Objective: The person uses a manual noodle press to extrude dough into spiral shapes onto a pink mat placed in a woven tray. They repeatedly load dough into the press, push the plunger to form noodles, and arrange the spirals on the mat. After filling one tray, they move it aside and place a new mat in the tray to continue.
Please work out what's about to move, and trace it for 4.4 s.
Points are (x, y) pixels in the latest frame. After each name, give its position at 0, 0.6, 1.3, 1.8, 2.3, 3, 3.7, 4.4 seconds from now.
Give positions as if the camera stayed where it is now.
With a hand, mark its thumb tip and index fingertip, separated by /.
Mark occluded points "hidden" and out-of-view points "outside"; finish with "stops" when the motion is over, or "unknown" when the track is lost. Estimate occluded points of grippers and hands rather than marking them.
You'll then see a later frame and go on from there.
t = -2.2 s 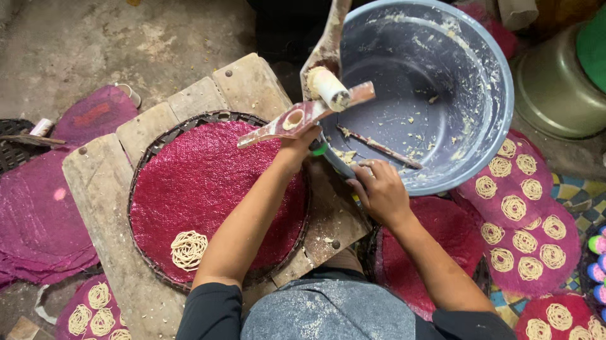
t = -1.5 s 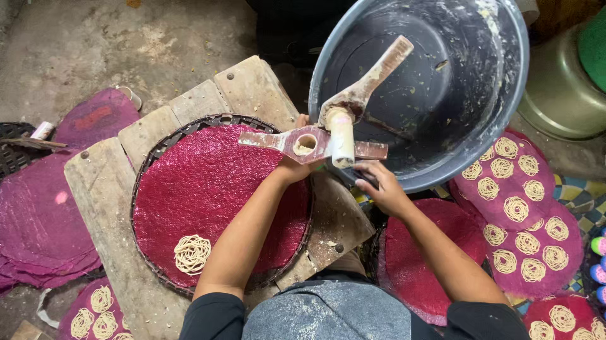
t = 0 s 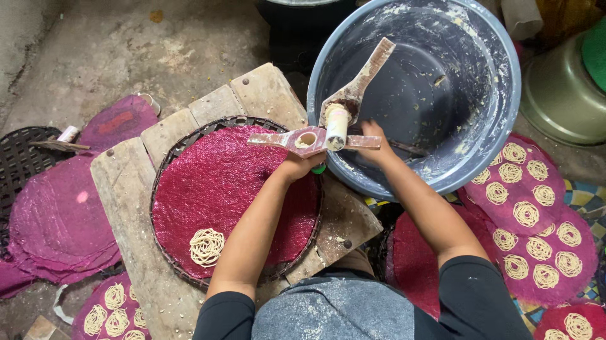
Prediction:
wooden noodle press: (317, 134) (321, 140) (322, 135) (310, 125) (269, 143) (228, 183) (195, 192) (154, 218)
thin wooden stick: (405, 148) (405, 148) (405, 148) (405, 148) (405, 148) (400, 136) (301, 131) (121, 209)
lump of pale dough: hidden hidden (439, 88) (413, 83) (285, 136) (248, 180) (210, 188) (164, 207)
left hand: (330, 155)/(330, 138) (329, 160)/(327, 142) (332, 157)/(331, 142) (323, 141)/(311, 126) (291, 146)/(276, 126) (258, 171)/(213, 140) (229, 183)/(175, 155) (181, 210)/(129, 194)
right hand: (339, 143)/(351, 121) (335, 146)/(334, 130) (435, 82)/(440, 67) (417, 80)/(407, 68) (310, 144)/(297, 127) (393, 134)/(396, 130) (351, 139)/(338, 136) (216, 189)/(191, 175)

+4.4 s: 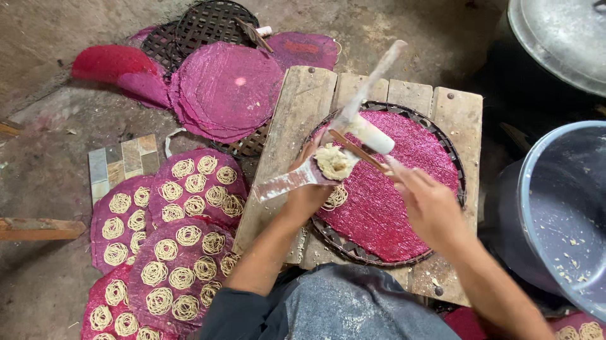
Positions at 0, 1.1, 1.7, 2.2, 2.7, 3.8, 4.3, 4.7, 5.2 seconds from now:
wooden noodle press: (320, 162) (376, 170) (349, 174) (350, 180) (331, 158) (371, 171) (370, 163) (410, 206) (382, 226)
thin wooden stick: (367, 158) hidden (456, 183) (460, 201) (407, 172) (452, 201) hidden hidden hidden
lump of pale dough: (333, 161) (389, 181) (360, 176) (361, 189) (340, 163) (375, 180) (346, 167) (382, 198) hidden
left hand: (340, 173)/(322, 133) (386, 185)/(382, 143) (368, 197)/(373, 181) (368, 194)/(370, 167) (347, 174)/(343, 142) (383, 189)/(381, 175) (359, 193)/(362, 189) (392, 232)/(400, 220) (366, 239)/(372, 224)
right hand: (397, 187)/(388, 161) (432, 196)/(438, 191) (459, 200)/(443, 181) (444, 210)/(439, 192) (432, 194)/(425, 168) (446, 202)/(445, 189) (523, 231)/(542, 215) (495, 200)/(471, 148) (396, 226)/(406, 180)

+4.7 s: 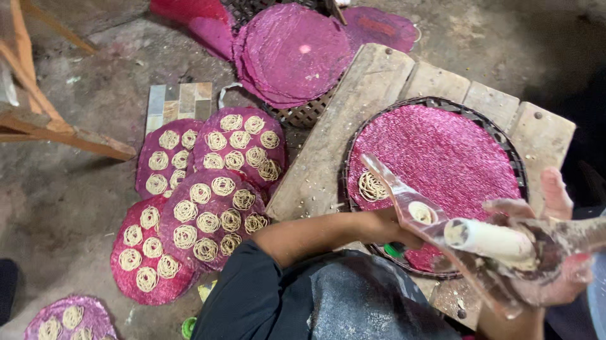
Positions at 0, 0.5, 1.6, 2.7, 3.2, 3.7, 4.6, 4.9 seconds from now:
wooden noodle press: (454, 231) (418, 245) (534, 258) (441, 194) (426, 176) (431, 166) (505, 201) (560, 219)
small clump of noodle strands: hidden hidden hidden hidden (376, 191) (376, 191) (386, 201) (461, 183)
left hand: (423, 252)/(436, 242) (393, 250)/(404, 237) (390, 107)/(388, 107) (367, 121)/(393, 113) (358, 107)/(367, 104) (358, 100)/(372, 99) (381, 202)/(398, 184) (438, 165)/(459, 151)
right hand: (567, 257)/(554, 190) (438, 251)/(468, 207) (496, 308)/(487, 261) (492, 222)/(454, 233) (456, 201)/(453, 221) (458, 190)/(458, 210) (530, 257)/(496, 210) (589, 281)/(519, 226)

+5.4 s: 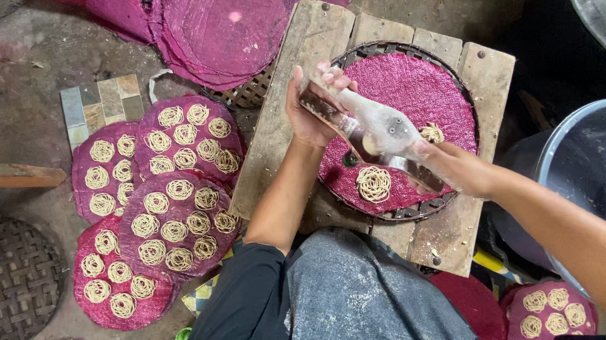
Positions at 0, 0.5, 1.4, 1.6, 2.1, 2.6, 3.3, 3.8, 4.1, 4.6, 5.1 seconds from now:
wooden noodle press: (385, 132) (378, 115) (385, 109) (395, 106) (420, 106) (380, 82) (365, 72) (381, 60) (387, 49) (402, 52) (402, 35)
left hand: (294, 67)/(318, 74) (287, 59)/(313, 65) (326, 110)/(337, 107) (323, 141)/(332, 120) (316, 142)/(326, 138) (284, 11)/(318, 25) (278, 14)/(306, 23) (317, 25)/(351, 42) (328, 62)/(335, 55) outside outside
right hand: (418, 146)/(409, 163) (405, 131)/(410, 158) (411, 128)/(412, 119) (420, 127)/(410, 125) (452, 131)/(420, 143) (412, 94)/(403, 125) (392, 80)/(396, 109) (405, 69)/(401, 75) (409, 64)/(412, 61) (429, 67)/(424, 87) (426, 46)/(430, 52)

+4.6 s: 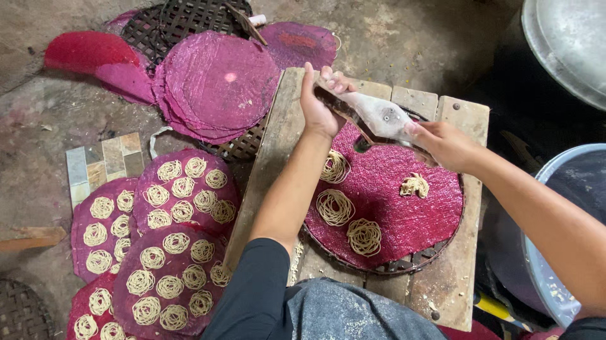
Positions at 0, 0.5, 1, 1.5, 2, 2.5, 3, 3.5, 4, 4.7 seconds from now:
wooden noodle press: (381, 118) (380, 102) (389, 98) (401, 91) (386, 238) (349, 246) (332, 182) (255, 194) (251, 201) (329, 191)
small clump of noodle strands: (414, 186) (414, 186) (414, 186) (414, 186) (414, 186) (414, 186) (414, 186) (356, 169) (355, 183) (334, 196)
left hand: (303, 59)/(323, 76) (304, 56)/(324, 70) (317, 54)/(342, 61) (348, 88)/(354, 93) (381, 259)/(399, 244) (325, 255)/(346, 240) (327, 212)/(329, 203) (265, 215)/(267, 208) (265, 220)/(266, 213) (345, 204)/(336, 177)
right hand: (408, 129)/(407, 144) (403, 112)/(408, 113) (414, 108)/(419, 110) (421, 107)/(418, 120) (420, 272)/(432, 216) (466, 333)/(473, 310) (423, 193)/(443, 162) (354, 175)/(357, 169) (356, 186)/(352, 180) (366, 216)/(348, 197)

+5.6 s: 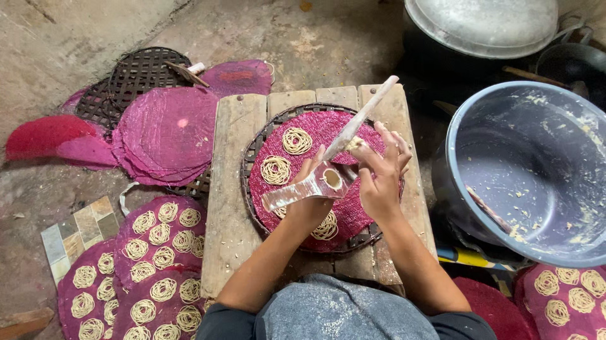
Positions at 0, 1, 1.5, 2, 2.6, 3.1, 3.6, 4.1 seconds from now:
wooden noodle press: (329, 170) (335, 173) (328, 157) (306, 172) (302, 175) (297, 173) (296, 164) (326, 231)
left hand: (340, 182)/(329, 152) (328, 207)/(333, 196) (333, 187)/(334, 179) (320, 198)/(318, 185) (315, 182)/(309, 168) (318, 185)/(300, 158) (313, 193)/(315, 187) (332, 238)/(329, 224)
right hand: (363, 167)/(351, 155) (386, 171)/(368, 150) (377, 161)/(375, 145) (379, 172)/(374, 152) (335, 190)/(310, 187) (339, 192)/(307, 189) (369, 160)/(370, 113) (345, 238)/(340, 226)

